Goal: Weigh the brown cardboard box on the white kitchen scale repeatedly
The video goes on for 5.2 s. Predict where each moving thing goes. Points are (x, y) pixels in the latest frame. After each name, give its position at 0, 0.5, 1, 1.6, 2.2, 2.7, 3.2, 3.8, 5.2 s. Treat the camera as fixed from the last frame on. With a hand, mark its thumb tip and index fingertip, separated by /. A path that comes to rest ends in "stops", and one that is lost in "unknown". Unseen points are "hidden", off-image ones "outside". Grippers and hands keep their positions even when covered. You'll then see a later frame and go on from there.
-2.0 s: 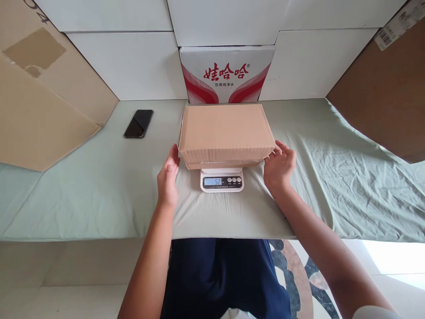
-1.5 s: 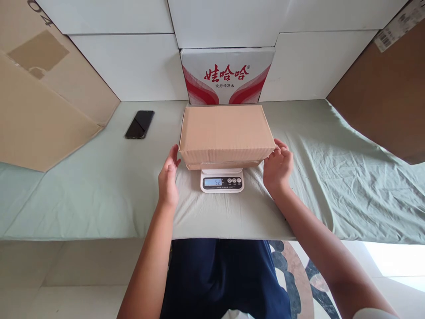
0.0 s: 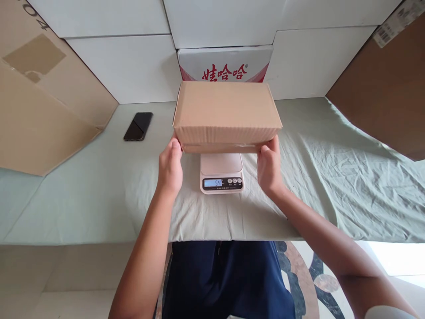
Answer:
brown cardboard box: (226, 115) (220, 105) (220, 112) (220, 112) (223, 100) (223, 132) (224, 137) stops
left hand: (176, 139)/(188, 128) (183, 119)/(193, 114) (189, 123)/(196, 122) (188, 124)/(194, 119) (193, 127)/(196, 113) (182, 176)/(190, 154) (182, 175)/(189, 152) (181, 174)/(181, 150) (178, 174)/(180, 151)
right hand: (261, 144)/(259, 126) (245, 119)/(249, 103) (243, 121)/(244, 108) (246, 123)/(249, 111) (242, 125)/(250, 108) (248, 172)/(257, 144) (251, 167)/(257, 144) (259, 164)/(266, 139) (261, 159)/(266, 138)

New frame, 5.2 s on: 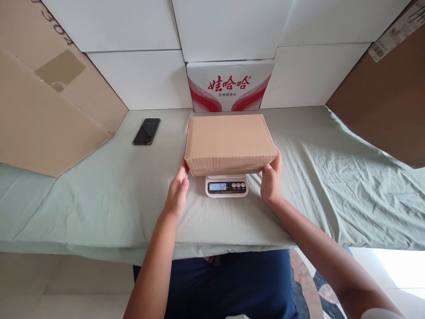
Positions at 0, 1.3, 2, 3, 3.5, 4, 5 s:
brown cardboard box: (230, 144) (230, 144) (232, 144) (226, 145) (230, 122) (222, 119) (222, 119)
left hand: (186, 177)/(187, 155) (161, 162)/(164, 148) (136, 143)/(126, 141) unknown
right hand: (264, 164)/(269, 144) (263, 164)/(266, 146) (264, 164)/(267, 145) (269, 164)/(270, 143) (266, 144)/(268, 122) (248, 125)/(248, 113) (243, 130)/(246, 116)

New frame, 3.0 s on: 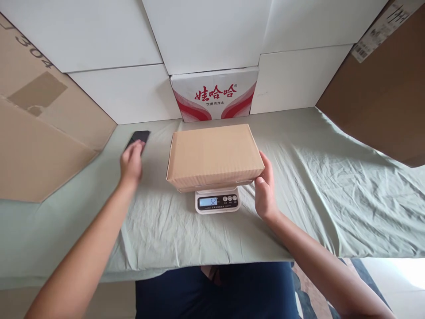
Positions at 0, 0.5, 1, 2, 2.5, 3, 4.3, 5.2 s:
brown cardboard box: (214, 157) (215, 134) (211, 129) (210, 129) (207, 120) (213, 140) (216, 157) (216, 157)
right hand: (258, 177)/(259, 153) (251, 157)/(253, 132) (235, 134)/(236, 122) (231, 140)/(234, 125) (233, 142)/(241, 115) (242, 168)/(250, 138) (245, 184)/(252, 157) (268, 171)/(269, 153)

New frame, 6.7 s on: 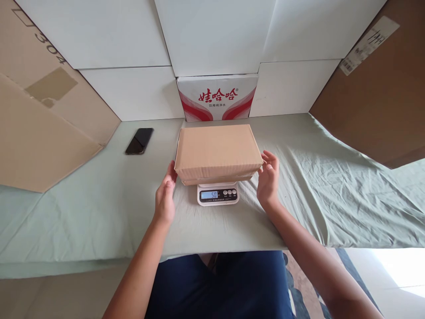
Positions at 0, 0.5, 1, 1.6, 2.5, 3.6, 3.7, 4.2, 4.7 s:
brown cardboard box: (218, 153) (218, 153) (218, 153) (218, 153) (218, 153) (218, 153) (217, 154) (218, 124) (215, 129)
right hand: (266, 164)/(264, 153) (266, 164)/(262, 154) (265, 163)/(262, 154) (265, 163)/(261, 154) (265, 163)/(261, 154) (254, 170)/(253, 158) (249, 172)/(251, 160) (244, 144)/(252, 127) (234, 141)/(240, 126)

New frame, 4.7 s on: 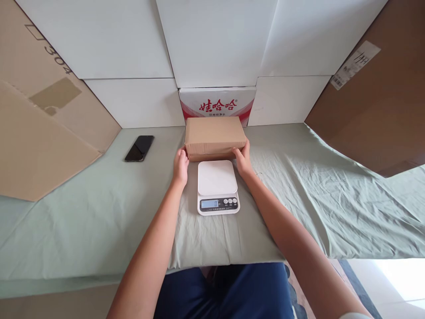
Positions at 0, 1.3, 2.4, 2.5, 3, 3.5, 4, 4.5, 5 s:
brown cardboard box: (215, 137) (215, 139) (215, 139) (215, 139) (215, 138) (213, 142) (219, 159) stops
left hand: (182, 148)/(189, 145) (175, 147)/(180, 142) (184, 148)/(191, 144) (185, 148)/(192, 144) (184, 150)/(191, 146) (175, 170)/(179, 155) (175, 196)/(182, 173) stops
right hand: (234, 149)/(239, 134) (251, 146)/(253, 140) (241, 148)/(240, 140) (239, 149)/(237, 141) (233, 150)/(238, 136) (236, 162)/(247, 135) (244, 186)/(260, 159) stops

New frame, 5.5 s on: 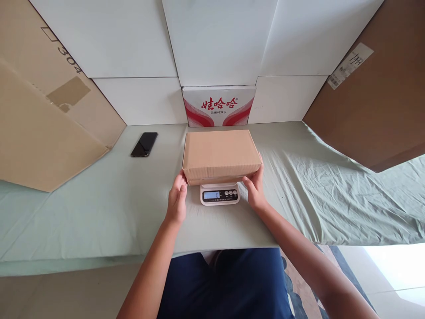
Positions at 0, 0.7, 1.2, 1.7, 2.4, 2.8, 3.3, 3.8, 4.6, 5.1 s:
brown cardboard box: (221, 156) (221, 157) (221, 157) (221, 157) (221, 157) (221, 157) (221, 157) (221, 157) (221, 157) (225, 140)
left hand: (183, 184)/(187, 166) (171, 182)/(171, 165) (171, 181)/(173, 165) (172, 180)/(175, 165) (174, 180)/(176, 164) (175, 179)/(177, 164) (176, 179)/(178, 164) (178, 180)/(181, 165) (182, 182)/(185, 167) (186, 164)/(189, 150)
right hand: (243, 176)/(256, 153) (269, 169)/(274, 153) (276, 163)/(270, 159) (275, 163)/(269, 159) (268, 163)/(261, 158) (264, 162)/(256, 159) (264, 163)/(257, 160) (262, 165)/(258, 158) (255, 171)/(253, 160) (249, 161)/(252, 147)

